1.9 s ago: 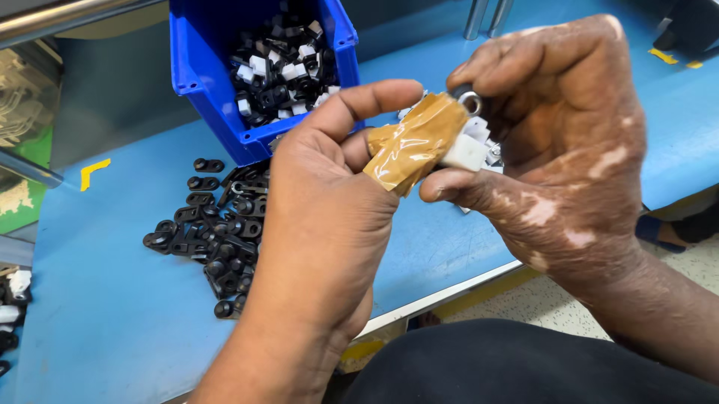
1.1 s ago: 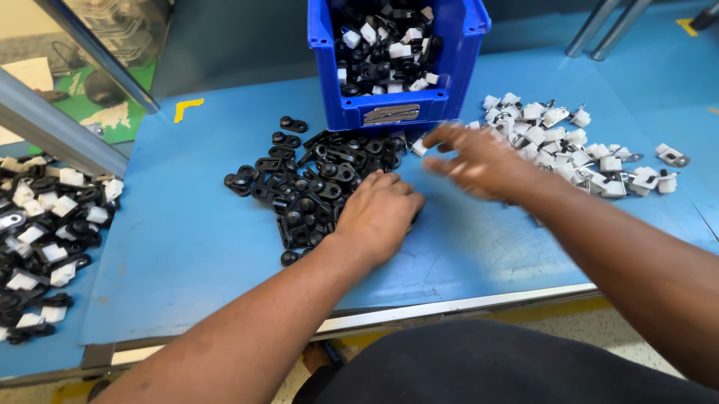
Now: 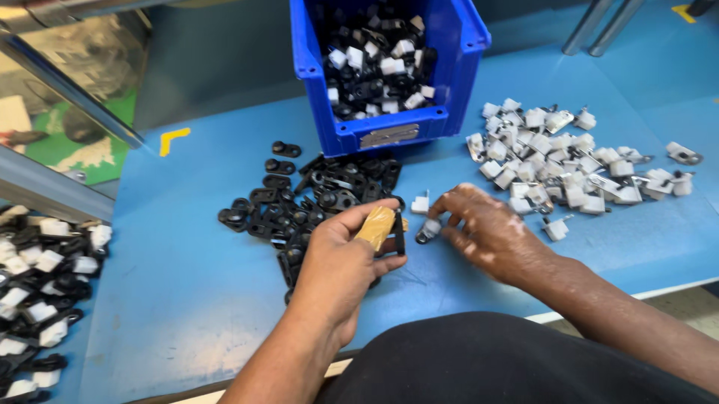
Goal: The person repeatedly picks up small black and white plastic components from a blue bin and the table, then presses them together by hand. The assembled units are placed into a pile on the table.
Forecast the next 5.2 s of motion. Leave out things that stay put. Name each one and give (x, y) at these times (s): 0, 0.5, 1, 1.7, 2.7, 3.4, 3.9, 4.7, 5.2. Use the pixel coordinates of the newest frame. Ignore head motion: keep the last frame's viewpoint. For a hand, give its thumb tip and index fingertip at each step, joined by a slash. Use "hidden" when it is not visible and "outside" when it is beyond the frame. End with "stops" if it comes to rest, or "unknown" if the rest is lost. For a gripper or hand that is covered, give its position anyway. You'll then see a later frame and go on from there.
black oval rubber cover: (399, 230) (409, 219) (458, 160) hidden hidden (493, 116) (497, 130) hidden hidden
white connector with metal tab: (430, 229) (439, 200) (493, 153) (562, 97) (504, 118) (484, 164) (514, 144) hidden hidden
white connector with metal tab: (420, 204) (420, 204) (420, 204) (420, 204) (420, 204) (420, 204) (420, 204) (453, 250) (471, 273)
left hand: (378, 239)/(397, 207) (385, 228)/(402, 197) (435, 163)/(461, 161) (506, 119)/(503, 94) (421, 103)/(414, 43) (450, 131)/(450, 98) (463, 139)/(456, 93) (366, 204)/(369, 186) (346, 239)/(355, 221)
right hand: (441, 239)/(431, 215) (441, 210)/(440, 194) (512, 167)/(508, 114) (536, 124)/(587, 65) (449, 129)/(464, 117) (465, 199)/(505, 133) (492, 183)/(538, 117) (443, 223)/(415, 205) (472, 281)/(470, 265)

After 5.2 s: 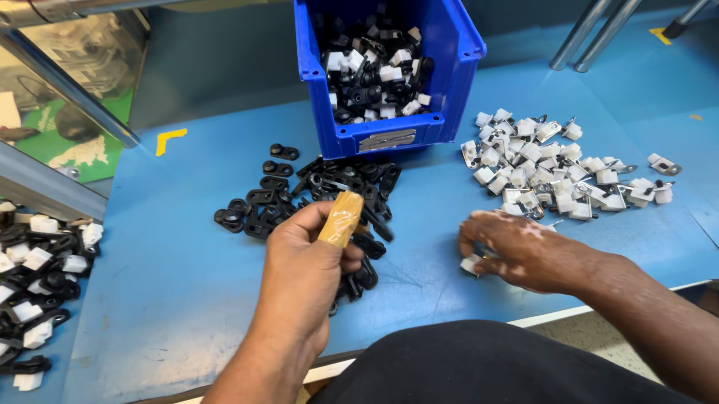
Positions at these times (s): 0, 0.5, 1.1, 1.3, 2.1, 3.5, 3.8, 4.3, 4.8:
black oval rubber cover: hidden (436, 188) (442, 152) (437, 152) (461, 144) (502, 116) (426, 221) hidden hidden
white connector with metal tab: (472, 265) (450, 163) (454, 117) (461, 129) (513, 94) (524, 132) (437, 225) hidden hidden
pile of white connectors: (545, 168) (545, 168) (545, 168) (545, 168) (545, 168) (545, 168) (545, 168) (545, 168) (515, 120)
left hand: (352, 223)/(362, 206) (404, 179)/(428, 182) (427, 166)/(422, 98) (410, 159)/(405, 127) (443, 125)/(434, 95) (442, 154)/(453, 70) (401, 188)/(401, 164) (299, 148)/(316, 140) (316, 133)/(332, 135)
right hand: (473, 273)/(471, 257) (448, 191)/(451, 158) (465, 143)/(461, 111) (463, 164)/(479, 100) (490, 112)/(500, 81) (474, 188)/(539, 111) (432, 266)/(443, 225) (647, 83)/(668, 90) (583, 97)/(565, 132)

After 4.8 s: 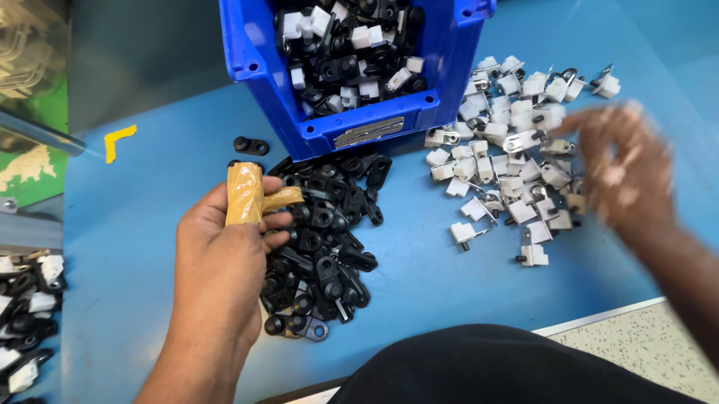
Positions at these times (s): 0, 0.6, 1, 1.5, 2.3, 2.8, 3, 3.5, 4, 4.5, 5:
pile of white connectors: (511, 157) (485, 226) (473, 252) (424, 275) (407, 270) (406, 260) stops
pile of black rubber covers: (320, 236) (320, 236) (320, 236) (320, 236) (256, 286) (282, 271) (267, 279) (299, 301) (292, 300) (281, 311) (281, 311)
white connector with metal tab: (606, 84) (606, 84) (606, 84) (524, 119) hidden hidden hidden hidden hidden hidden hidden
black oval rubber cover: hidden hidden hidden hidden hidden hidden hidden (161, 264) (99, 307) (169, 352) (244, 400)
left hand: (259, 192)/(281, 187) (256, 281)/(261, 252) (212, 347)/(208, 317) (264, 368)/(233, 335) (334, 374)/(293, 313) (232, 217)/(233, 197) (169, 266)/(160, 233) (272, 295)/(260, 277) (239, 313)/(247, 285) (199, 278)/(205, 265) (174, 305)/(183, 280)
right hand: (598, 103)/(574, 136) (441, 186)/(425, 154) (568, 216)/(561, 186) (520, 87)/(521, 109) (371, 319)/(380, 245) (413, 340)/(420, 272) (404, 327)/(408, 267) (358, 309)/(358, 278) (348, 334)/(344, 292) (360, 362)/(362, 319) (382, 339)/(382, 329)

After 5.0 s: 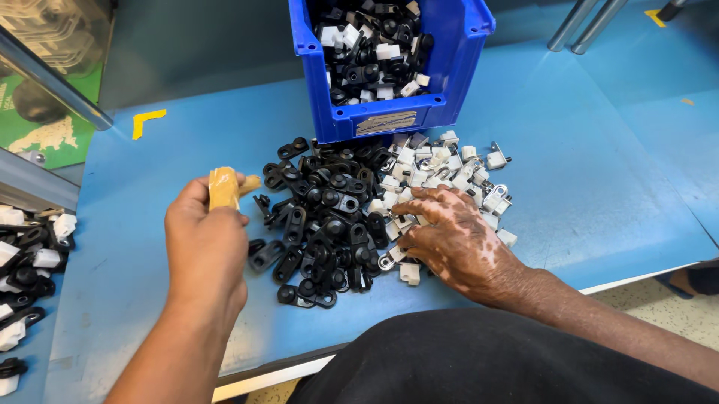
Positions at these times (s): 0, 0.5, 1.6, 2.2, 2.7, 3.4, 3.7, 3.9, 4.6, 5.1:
black oval rubber cover: (312, 246) (377, 289) (423, 175) (460, 167) (481, 146) (513, 115) (514, 115) (515, 115) (520, 115) (446, 69)
white connector with metal tab: hidden (465, 314) (454, 162) (464, 119) (532, 108) (547, 80) (563, 86) (511, 105) (502, 140) (451, 71)
black oval rubber cover: (252, 249) (252, 249) (252, 249) (252, 249) (252, 249) (252, 249) (252, 249) (252, 249) (252, 249) (279, 229)
left hand: (235, 197)/(244, 179) (361, 282)/(370, 244) (401, 175)/(432, 183) (432, 172)/(439, 118) (466, 150)/(461, 99) (469, 114)/(459, 90) (496, 55)/(475, 29) (470, 78)/(447, 37) (461, 126)/(455, 79) (255, 235)/(250, 215)
right hand: (406, 255)/(406, 248) (469, 312)/(445, 297) (475, 179)/(467, 140) (474, 132)/(459, 96) (507, 138)/(545, 80) (527, 102)/(549, 75) (514, 86)/(523, 86) (487, 125)/(498, 91) (477, 188)/(529, 113) (473, 136)/(490, 71)

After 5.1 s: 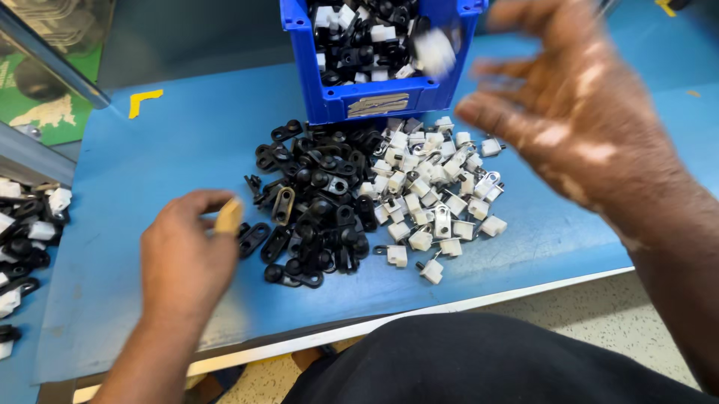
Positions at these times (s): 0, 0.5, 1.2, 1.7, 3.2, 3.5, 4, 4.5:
black oval rubber cover: (250, 222) (279, 200) (413, 175) (425, 174) (473, 90) (463, 91) (460, 66) hidden
white connector with metal tab: (431, 270) (420, 266) (432, 154) (469, 112) hidden hidden hidden hidden
left hand: (240, 221)/(235, 201) (262, 237)/(266, 195) (377, 161)/(400, 145) (389, 179)/(403, 142) (448, 92)/(441, 57) (421, 117)/(417, 99) (444, 64)/(435, 30) (433, 48)/outside
right hand: (457, 121)/(475, 53) (438, 273)/(429, 253) (436, 185)/(428, 145) (482, 114)/(457, 98) (493, 108)/(530, 64) (504, 89)/(519, 61) (496, 43)/(493, 57) (468, 135)/(505, 62)

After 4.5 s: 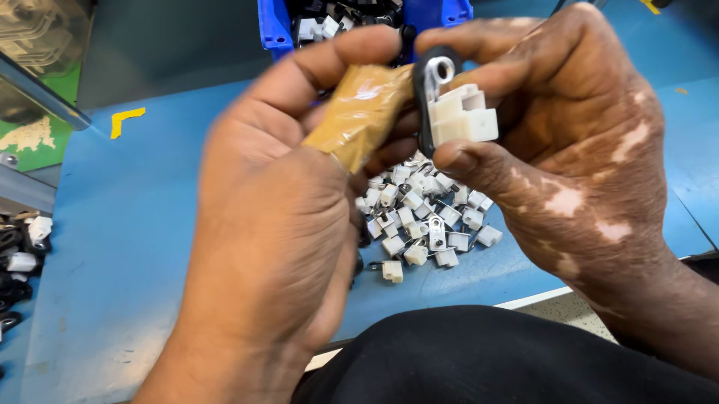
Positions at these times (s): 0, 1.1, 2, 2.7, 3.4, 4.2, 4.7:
black oval rubber cover: (427, 99) (405, 127) hidden hidden hidden hidden hidden
white connector with metal tab: (463, 117) (418, 130) hidden hidden hidden hidden hidden
black oval rubber cover: hidden hidden (275, 233) (410, 174) (430, 189) (433, 138) (434, 98)
white connector with metal tab: (391, 270) (391, 270) (384, 286) (440, 177) (462, 137) (510, 104) (474, 121)
left hand: (417, 83)/(417, 25) (250, 197)/(267, 196) (257, 246)/(260, 215) (387, 186)/(419, 177) (411, 173)/(417, 123) (420, 104)/(407, 70) (414, 92)/(408, 53)
right hand: (454, 167)/(489, 94) (425, 183)/(429, 119) (411, 290)/(375, 273) (447, 186)/(443, 140) (454, 173)/(473, 122) (465, 124)/(476, 104) (457, 160)/(490, 101)

